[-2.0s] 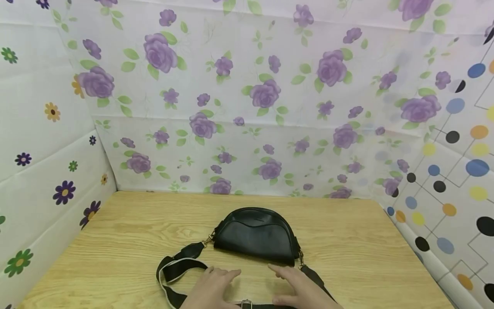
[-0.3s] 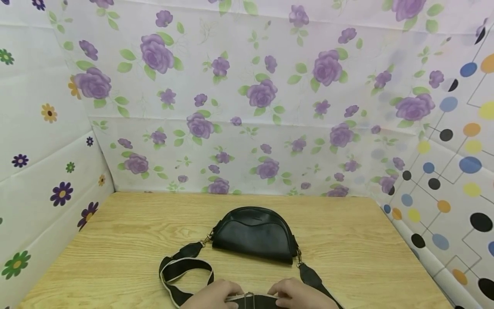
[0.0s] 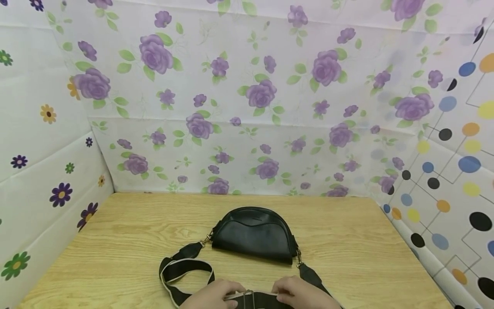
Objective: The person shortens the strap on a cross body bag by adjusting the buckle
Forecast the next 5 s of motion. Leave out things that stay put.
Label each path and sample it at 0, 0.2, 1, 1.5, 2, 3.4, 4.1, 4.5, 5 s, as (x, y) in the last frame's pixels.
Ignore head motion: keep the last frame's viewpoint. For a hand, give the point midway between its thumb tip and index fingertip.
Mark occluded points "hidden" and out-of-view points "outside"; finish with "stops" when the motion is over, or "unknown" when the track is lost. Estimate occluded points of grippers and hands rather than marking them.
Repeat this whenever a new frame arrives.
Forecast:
black bag strap with cream edges and buckle: (249, 300) (250, 299) (250, 295) (248, 292) (249, 287) (253, 284) stops
left hand: (241, 298) (240, 296) (245, 282) (251, 286) (252, 280) (256, 278) (256, 275) (257, 277) (261, 273)
right hand: (270, 295) (272, 291) (269, 282) (268, 281) (267, 277) (260, 277) stops

